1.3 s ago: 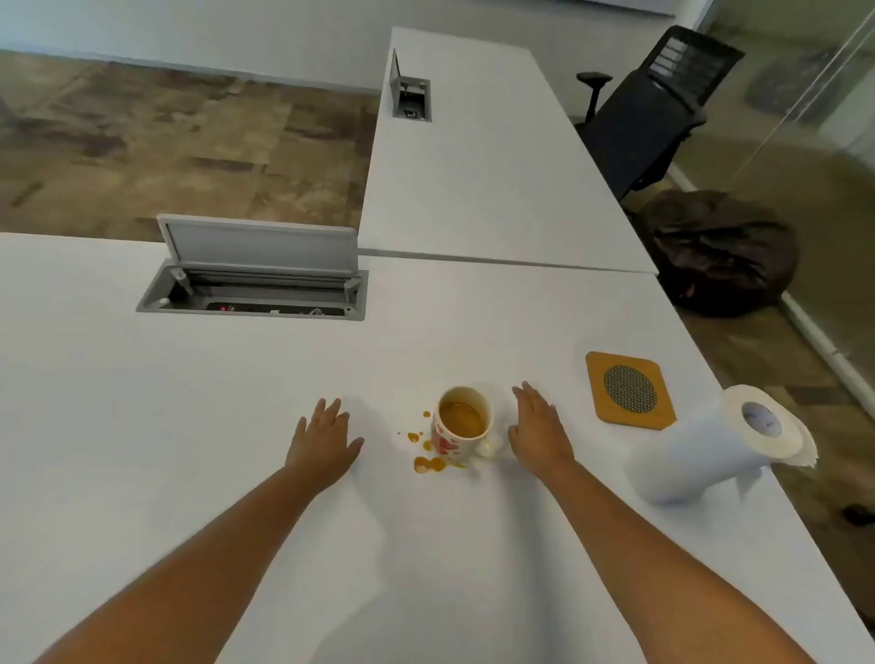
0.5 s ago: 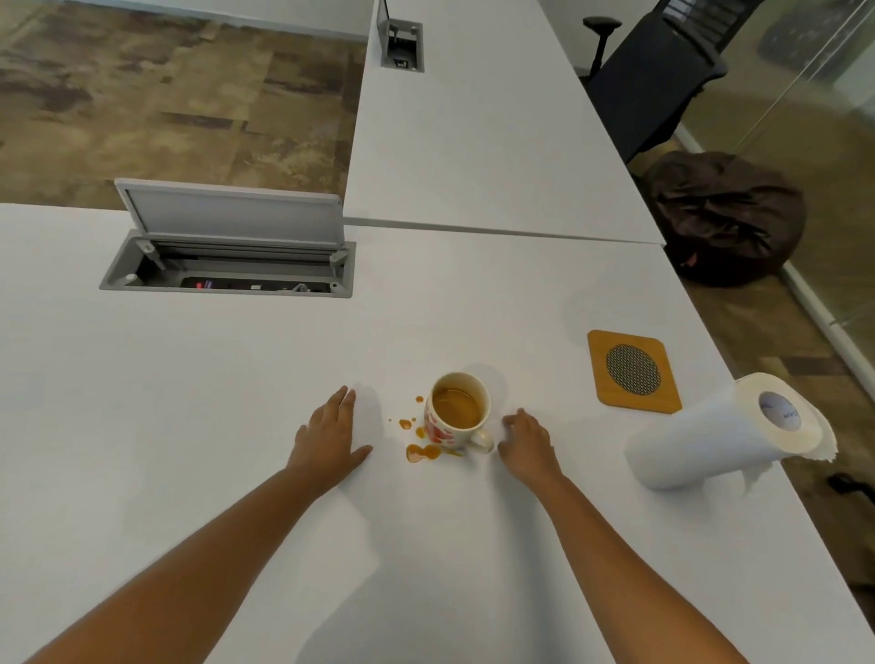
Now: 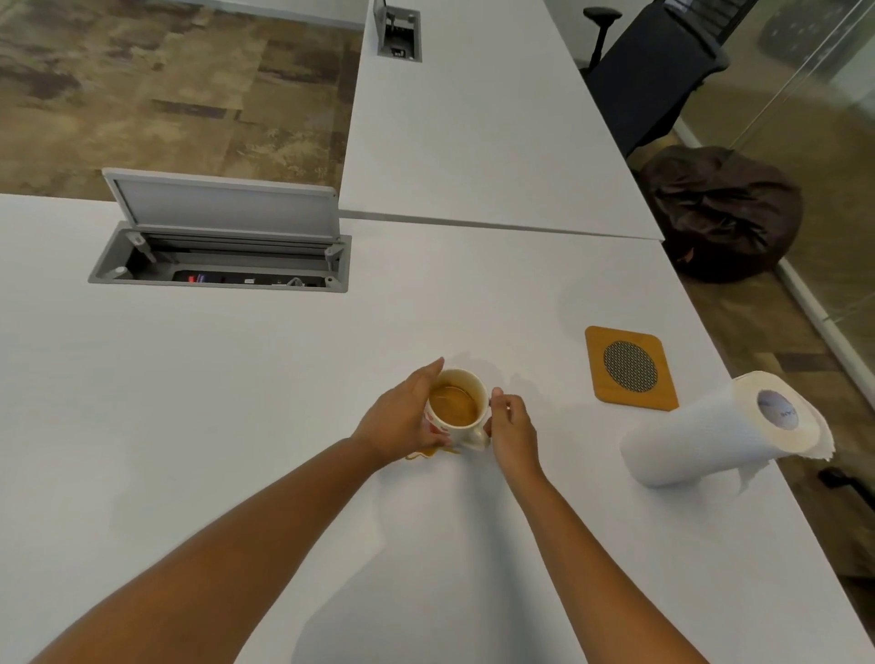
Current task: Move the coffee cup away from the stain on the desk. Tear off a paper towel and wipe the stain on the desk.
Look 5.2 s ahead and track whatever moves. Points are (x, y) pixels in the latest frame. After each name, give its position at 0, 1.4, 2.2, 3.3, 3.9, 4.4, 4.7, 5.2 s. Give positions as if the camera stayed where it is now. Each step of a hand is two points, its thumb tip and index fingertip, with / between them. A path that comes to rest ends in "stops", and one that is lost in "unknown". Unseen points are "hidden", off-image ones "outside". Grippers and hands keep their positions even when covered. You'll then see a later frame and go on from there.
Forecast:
white coffee mug with pink pattern: (457, 409) (462, 391) (318, 367) (241, 400) (242, 405) (254, 407) stops
paper towel roll: (725, 430) (725, 430) (725, 430) (725, 430) (725, 430) (725, 430) (725, 430) (684, 421)
left hand: (460, 442)/(442, 358) (473, 426)/(452, 366) (343, 391)/(300, 347) (273, 420)/(221, 382) (274, 429)/(200, 382) (377, 419)/(373, 372) (513, 423)/(528, 385) (684, 473)/(677, 444)
right hand: (498, 390)/(487, 399) (510, 393)/(481, 415) (377, 345)/(356, 373) (294, 382)/(291, 403) (314, 384)/(298, 404) (436, 384)/(411, 404) (585, 382)/(564, 381) (764, 453)/(787, 422)

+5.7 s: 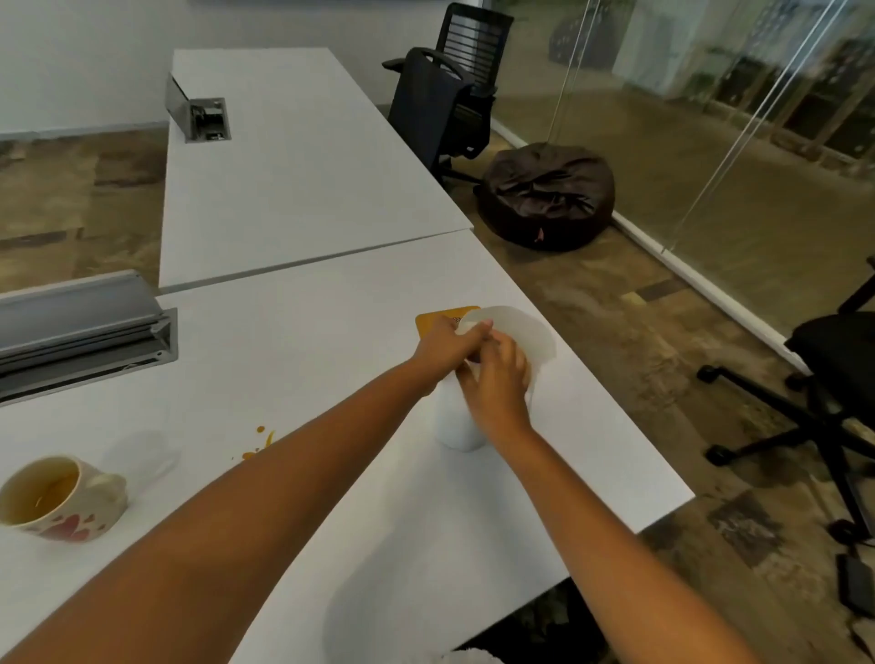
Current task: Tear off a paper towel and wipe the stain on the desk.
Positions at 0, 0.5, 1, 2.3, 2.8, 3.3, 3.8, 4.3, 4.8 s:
paper towel roll: (469, 387) (445, 405) (413, 385) (408, 379) (410, 375) (414, 373) (437, 368) stops
paper towel sheet: hidden hidden (513, 385) (596, 418) (599, 423) (560, 439) (554, 450) (546, 448) (544, 461)
left hand: (489, 319)/(477, 335) (454, 370)/(467, 342) (412, 339)/(418, 318) (399, 333)/(430, 328) (391, 336)/(402, 310) (386, 327)/(406, 306) (509, 354)/(508, 341) (487, 333)/(477, 332) (456, 341)/(462, 331)
right hand: (457, 355)/(469, 342) (485, 344)/(494, 310) (553, 328)/(545, 337) (554, 346)/(551, 319) (508, 322)/(501, 329) (536, 330)/(524, 338) (510, 348)/(509, 351) (521, 340)/(516, 341) (529, 362)/(530, 364)

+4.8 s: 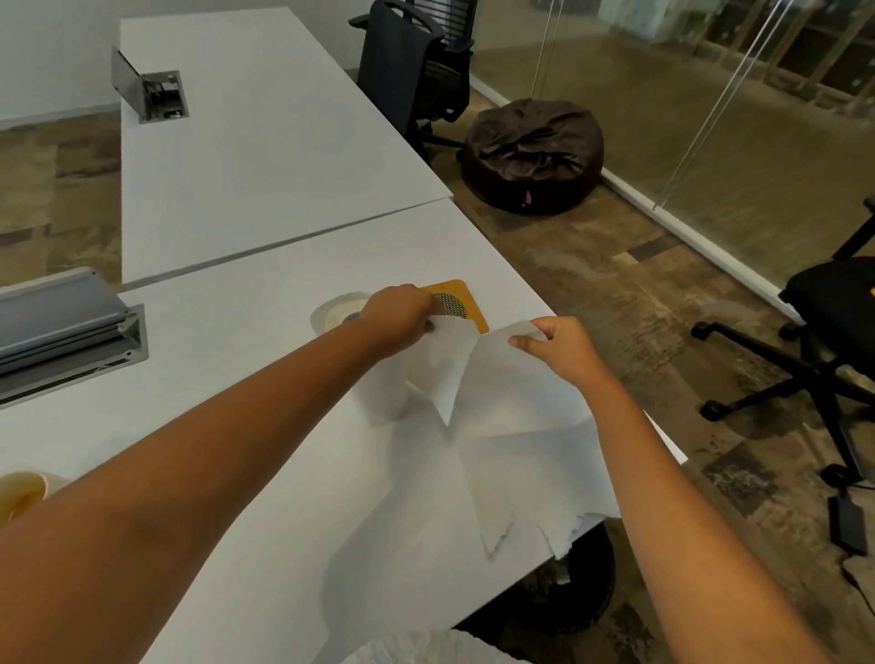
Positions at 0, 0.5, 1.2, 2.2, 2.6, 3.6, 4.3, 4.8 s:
paper towel roll: (366, 363) (366, 363) (366, 363) (366, 363) (366, 363) (362, 370) (431, 351) (440, 349)
paper towel sheet: (530, 438) (547, 442) (578, 445) (622, 405) (583, 381) (441, 427) (514, 407) (504, 415)
left hand: (431, 320)/(438, 309) (426, 320)/(433, 307) (419, 325)/(428, 319) (425, 330)/(435, 327) (420, 344)/(436, 351) (352, 422)/(360, 423) (373, 303)/(391, 274) (422, 343)/(449, 300)
right hand: (510, 337)/(512, 339) (551, 340)/(567, 352) (619, 335)/(625, 350) (708, 309)/(720, 317) (629, 289)/(634, 287) (367, 322)/(405, 327) (432, 311)/(454, 299) (460, 307)/(492, 326)

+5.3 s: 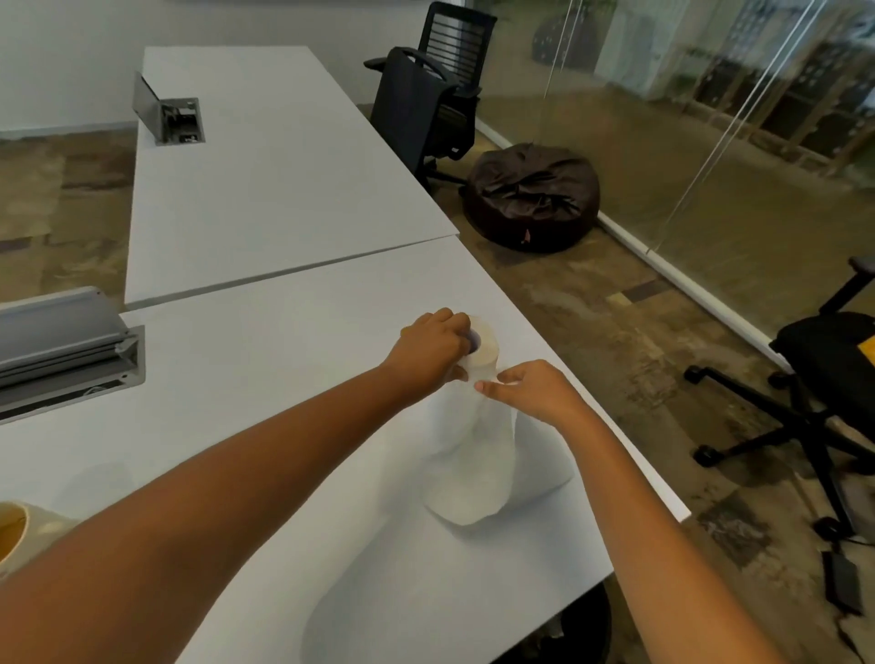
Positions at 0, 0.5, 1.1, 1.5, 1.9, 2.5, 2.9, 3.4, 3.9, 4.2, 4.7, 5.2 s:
paper towel roll: (465, 379) (492, 366) (493, 364) (494, 355) (493, 379) stops
paper towel sheet: (485, 463) (491, 435) (493, 456) (430, 490) (377, 478) (266, 462) (281, 483) (277, 510) (290, 483) (235, 526) (359, 468) (234, 519)
left hand: (469, 373)/(476, 342) (510, 342)/(505, 319) (505, 352)/(510, 320) (452, 350)/(482, 322) (304, 444)/(312, 392) (171, 422)/(188, 380) (222, 540)/(260, 493) (151, 546)/(146, 501) (157, 557)/(140, 521) (137, 554)/(110, 521) (136, 567)/(124, 524) (139, 560)/(118, 523)
right hand: (472, 378)/(495, 376) (516, 354)/(513, 371) (505, 394)/(505, 400) (453, 434)/(431, 435) (374, 390)/(326, 366) (307, 355)/(277, 345) (368, 462)/(345, 471) (254, 453)/(303, 423) (262, 466)/(251, 433) (155, 549)/(149, 513) (324, 452)/(315, 424) (179, 520)/(153, 501)

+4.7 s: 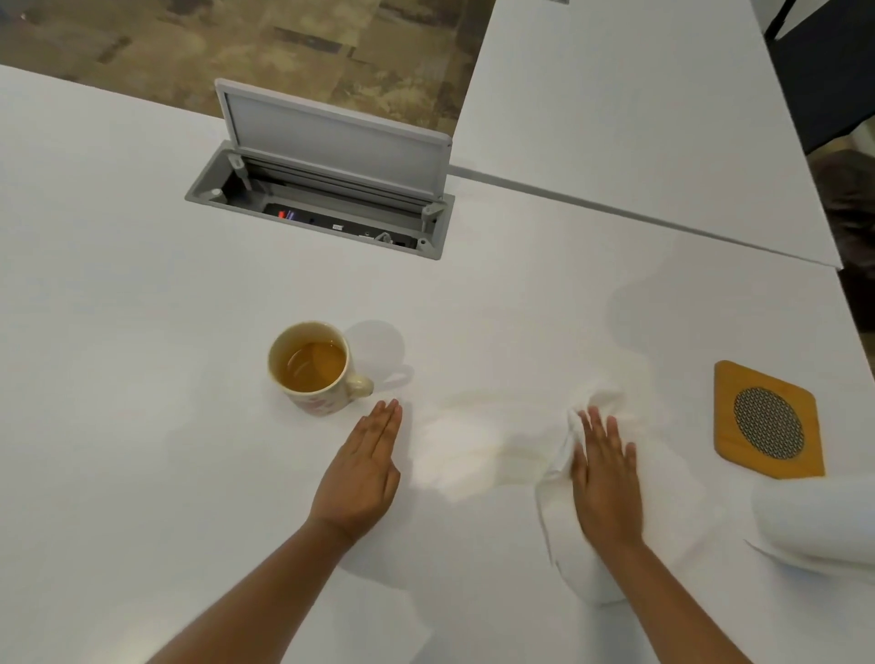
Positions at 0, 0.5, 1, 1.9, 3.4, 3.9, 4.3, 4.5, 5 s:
paper towel sheet: (615, 500) (474, 461) (604, 518) (479, 524) (658, 500) (460, 511) (680, 496) (614, 534) (525, 420)
left hand: (391, 453)/(393, 402) (402, 455)/(391, 400) (405, 457)/(391, 400) (409, 463)/(393, 400) (408, 453)/(403, 405) (418, 458)/(397, 398) (420, 461)/(400, 400) (422, 461)/(401, 400) (411, 449)/(390, 397)
right hand: (579, 451)/(583, 414) (429, 426)/(413, 390) (555, 487)/(557, 452) (418, 538)/(405, 487) (596, 467)/(608, 425) (375, 551)/(377, 504) (613, 481)/(617, 464) (542, 540)/(541, 502) (466, 404)/(468, 367)

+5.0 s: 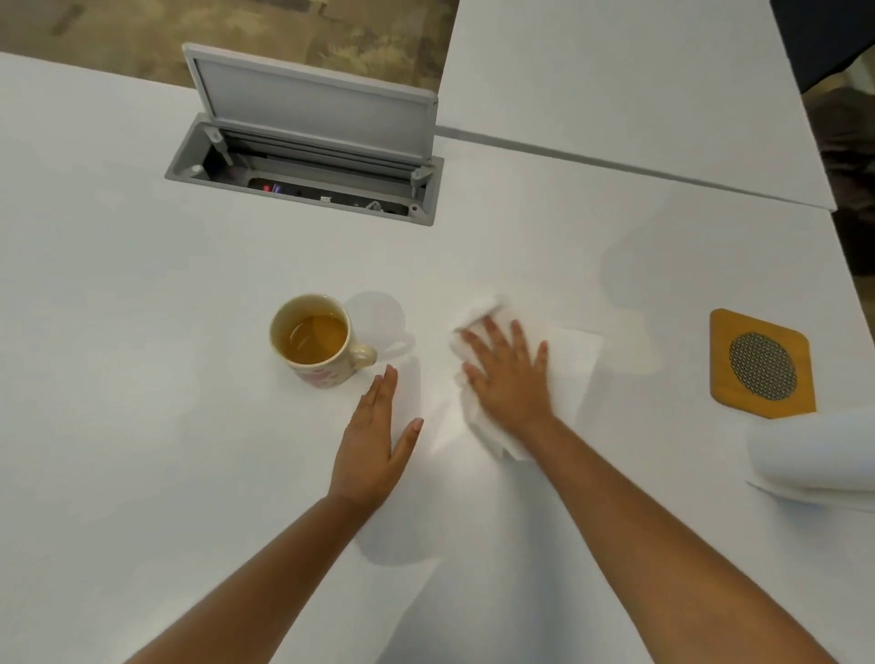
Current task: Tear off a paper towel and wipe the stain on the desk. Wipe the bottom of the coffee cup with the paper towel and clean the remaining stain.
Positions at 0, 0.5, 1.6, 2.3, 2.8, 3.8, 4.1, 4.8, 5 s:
paper towel sheet: (526, 379) (600, 429) (477, 442) (491, 392) (495, 373) (469, 389) (473, 393) (514, 399) (502, 411)
left hand: (418, 413)/(393, 365) (426, 396)/(440, 390) (348, 308)/(340, 259) (449, 414)/(450, 396) (415, 399)/(457, 432) (468, 423)/(493, 413) (460, 384)/(479, 380) (365, 361)/(341, 255) (338, 391)/(334, 283)
right hand: (468, 368)/(468, 332) (513, 433)/(549, 411) (486, 413)/(468, 392) (520, 384)/(507, 356) (508, 382)/(521, 349) (513, 420)/(493, 367) (469, 434)/(455, 393) (523, 427)/(530, 379) (510, 439)/(517, 391)

